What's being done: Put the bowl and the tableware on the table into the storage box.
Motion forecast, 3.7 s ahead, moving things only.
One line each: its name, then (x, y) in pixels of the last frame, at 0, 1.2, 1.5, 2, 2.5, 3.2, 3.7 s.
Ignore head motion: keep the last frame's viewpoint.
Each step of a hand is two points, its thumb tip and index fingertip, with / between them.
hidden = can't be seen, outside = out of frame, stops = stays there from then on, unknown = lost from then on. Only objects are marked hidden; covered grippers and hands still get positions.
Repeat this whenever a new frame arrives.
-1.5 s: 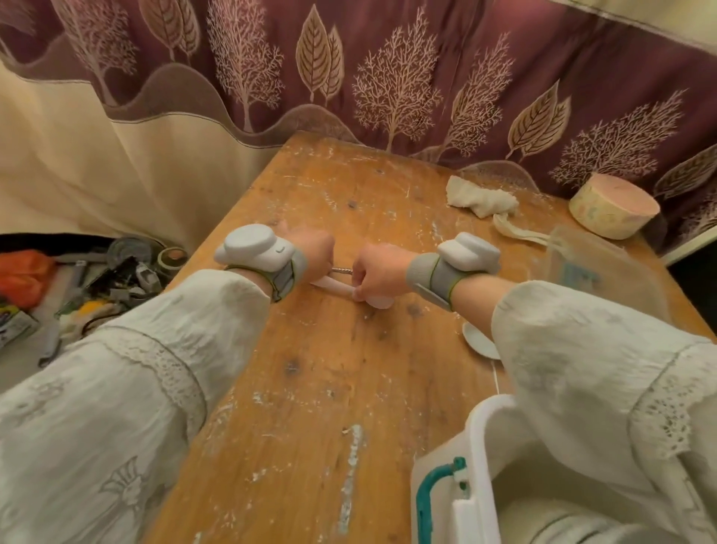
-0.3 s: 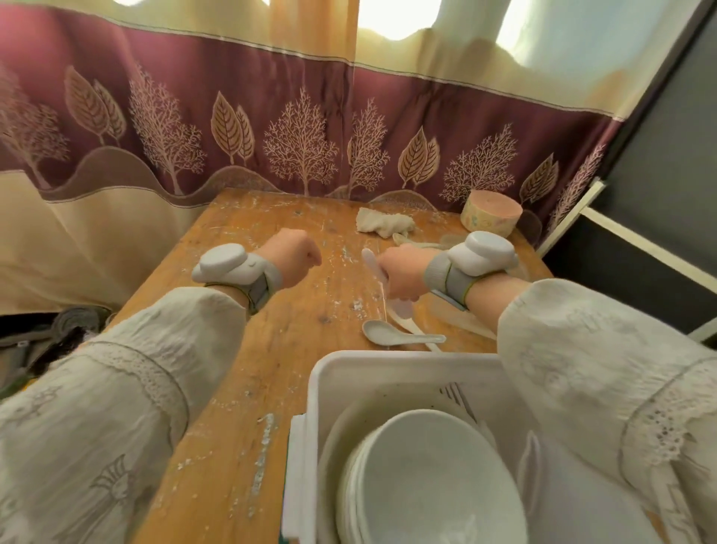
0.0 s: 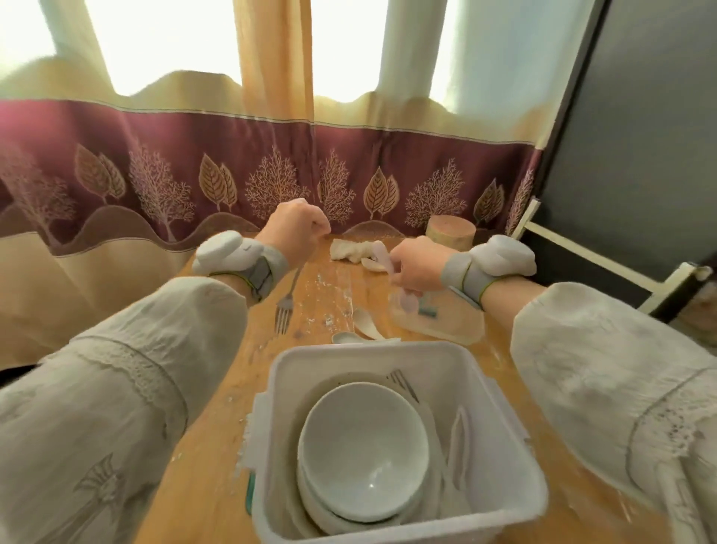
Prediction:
metal fork: (288, 301) (414, 399) (448, 426) stops
pale pink plastic spoon: (394, 275) (448, 407) (434, 454) stops
white ceramic soup spoon: (356, 339) (356, 339) (356, 339) (356, 339) (357, 352) (357, 311) (427, 312)
cream plastic spoon: (367, 325) (367, 325) (367, 325) (367, 325) (406, 365) (390, 310) (470, 279)
left hand: (307, 225)/(323, 230) (393, 335)/(377, 344) (368, 331)/(352, 347) (350, 322)/(361, 324) (385, 351)/(386, 343) (382, 276)/(360, 286) (430, 259)/(418, 274)
right hand: (393, 274)/(396, 285) (452, 414)/(455, 419) (436, 432)/(430, 428) (404, 317)/(407, 330) (396, 364)/(403, 357) (405, 309)/(410, 314) (474, 238)/(469, 237)

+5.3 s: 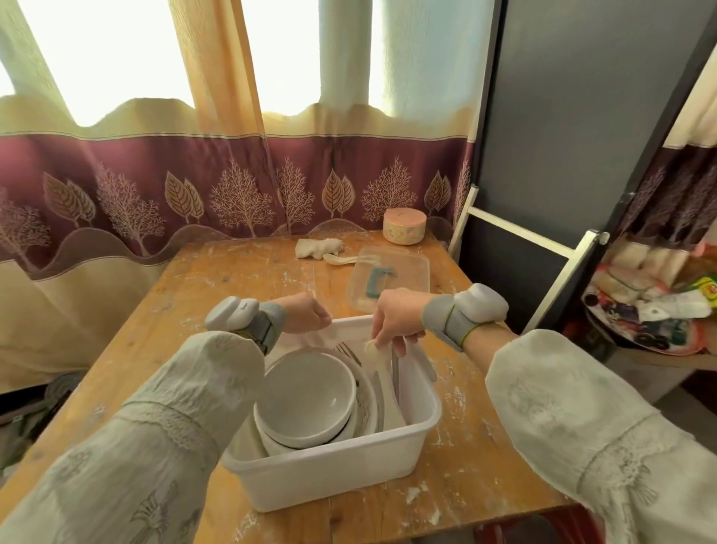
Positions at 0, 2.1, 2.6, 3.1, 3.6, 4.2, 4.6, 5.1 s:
cream plastic spoon: (385, 387) hidden (374, 377) stops
cream plastic spoon: (348, 259) (319, 242) (342, 248) (396, 382) (392, 396) (391, 387) stops
clear lid with teal handle: (390, 279) (390, 279) (390, 279) (390, 279) (390, 279) (390, 279) (399, 296) (386, 269)
left hand: (329, 317)/(325, 326) (288, 305)/(281, 298) (317, 302)/(311, 309) (297, 328)/(302, 319) (308, 329)/(305, 317) (329, 307)/(315, 317) (332, 310)/(320, 321) (330, 315)/(326, 331)
right hand: (375, 340)/(374, 342) (341, 240)/(335, 238) (367, 232)/(364, 233) (417, 345)/(409, 334) (380, 367)/(370, 365) (409, 302)/(405, 314) (403, 330)/(406, 334) (407, 278)/(403, 266)

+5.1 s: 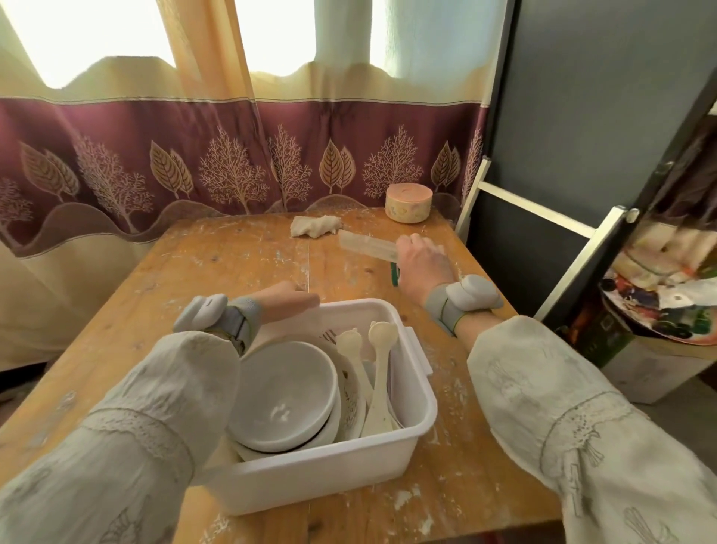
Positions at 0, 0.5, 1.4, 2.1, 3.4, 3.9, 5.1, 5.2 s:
clear lid with teal handle: (383, 249) (339, 153) (312, 283) (310, 335) (313, 339) (314, 338) (317, 329) (317, 329)
white plastic storage box: (319, 409) (319, 409) (319, 409) (319, 409) (319, 409) (319, 409) (321, 391) (322, 391)
left hand: (317, 299)/(313, 315) (269, 240)/(270, 249) (235, 269)/(211, 295) (184, 352)/(199, 365) (194, 358)/(202, 377) (199, 360)/(211, 401) (209, 331)/(211, 347) (206, 333)/(211, 347)
right hand: (405, 258)/(400, 245) (381, 137)/(411, 143) (410, 231)/(428, 263) (412, 319)/(418, 342) (412, 328)/(432, 369) (401, 339)/(410, 368) (396, 317)/(397, 323) (390, 316)/(398, 321)

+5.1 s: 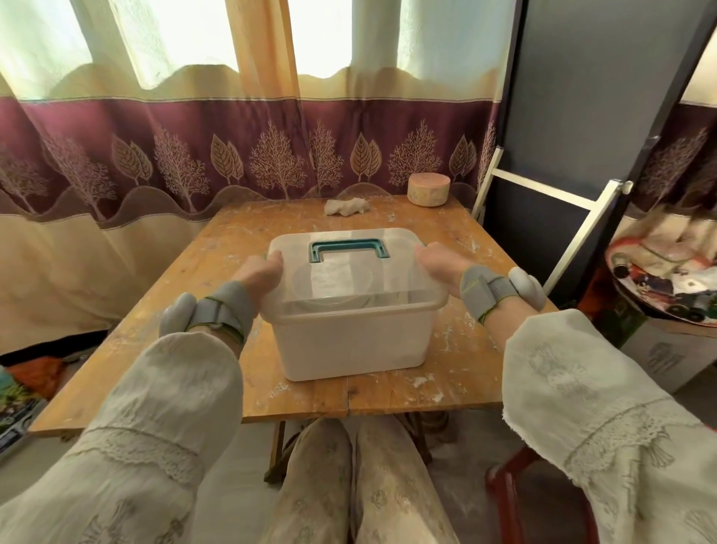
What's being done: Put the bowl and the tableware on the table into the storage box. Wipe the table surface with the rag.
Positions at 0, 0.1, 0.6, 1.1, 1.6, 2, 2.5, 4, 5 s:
clear lid with teal handle: (352, 267) (352, 267) (363, 272) (377, 300) hidden hidden hidden hidden hidden
white plastic storage box: (353, 323) (353, 322) (364, 321) (377, 306) hidden hidden hidden hidden hidden
off-white rag: (346, 206) (346, 206) (346, 206) (346, 206) (334, 208) (337, 201) (286, 203) (223, 208) (333, 207)
left hand: (276, 250)/(273, 270) (274, 250)/(273, 268) (297, 230)/(290, 248) (291, 215)/(288, 226) (275, 232)/(263, 219) (260, 231)/(241, 218) (246, 236)/(220, 214) (248, 231)/(216, 218) (249, 232)/(211, 222)
right hand: (417, 246)/(417, 258) (412, 246)/(418, 257) (389, 224)/(390, 236) (345, 192)/(349, 199) (335, 207)/(333, 198) (334, 197)/(340, 197) (282, 201)/(288, 199) (223, 207)/(221, 205) (326, 199)/(338, 198)

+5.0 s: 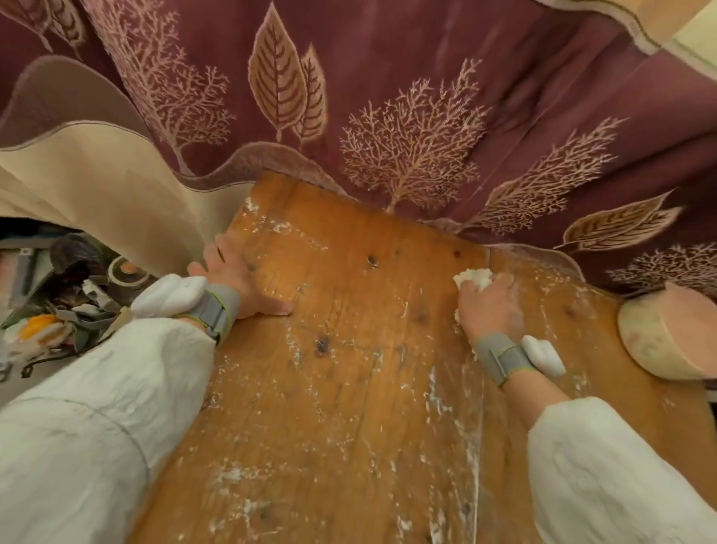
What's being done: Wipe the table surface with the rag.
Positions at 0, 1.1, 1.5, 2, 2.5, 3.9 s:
off-white rag: (473, 282) (214, 176) (365, 230) (465, 313) (312, 252) (289, 377)
left hand: (293, 307)/(218, 232) (248, 280)/(212, 237) (247, 284)/(209, 247) (250, 280)/(208, 255) (192, 265)/(200, 274) (188, 365)/(202, 339)
right hand: (474, 280)/(495, 276) (207, 155)/(208, 164) (362, 203)/(364, 213) (465, 325)/(480, 305) (307, 262)/(323, 251) (266, 353)/(275, 339)

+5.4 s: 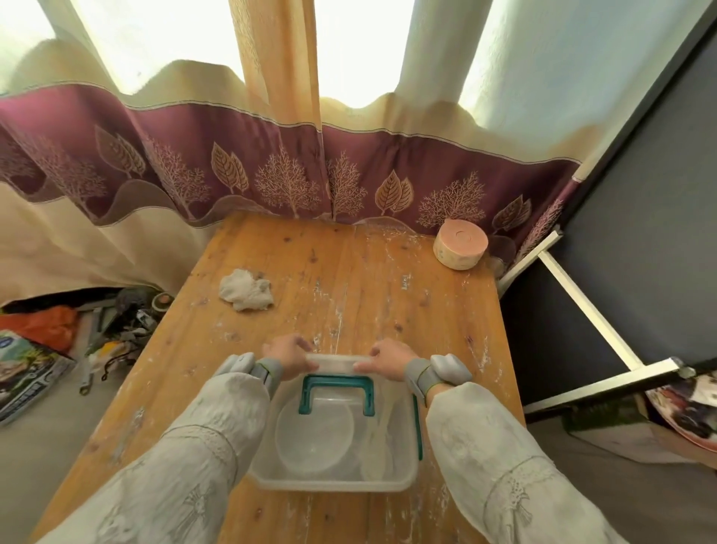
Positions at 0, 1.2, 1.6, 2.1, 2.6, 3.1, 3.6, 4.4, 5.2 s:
clear lid with teal handle: (338, 421) (299, 273) (280, 223) (280, 207) stops
white plastic storage box: (338, 440) (299, 293) (280, 241) (280, 229) stops
off-white rag: (245, 290) (245, 290) (245, 290) (245, 290) (245, 290) (234, 286) (305, 267) (326, 288) (232, 276)
left hand: (320, 364)/(309, 351) (274, 242)/(239, 246) (255, 197)/(225, 193) (257, 182)/(234, 180) (241, 196)/(227, 192) (212, 295)/(221, 291) (213, 300)/(214, 302) (251, 313)/(233, 282) (207, 284)/(212, 289)
right hand: (352, 364)/(371, 364) (336, 235)/(373, 245) (313, 194)/(346, 204) (317, 185)/(335, 196) (330, 201)/(334, 211) (239, 293)/(239, 272) (300, 272)/(306, 259) (316, 292)/(331, 284) (229, 273)/(239, 267)

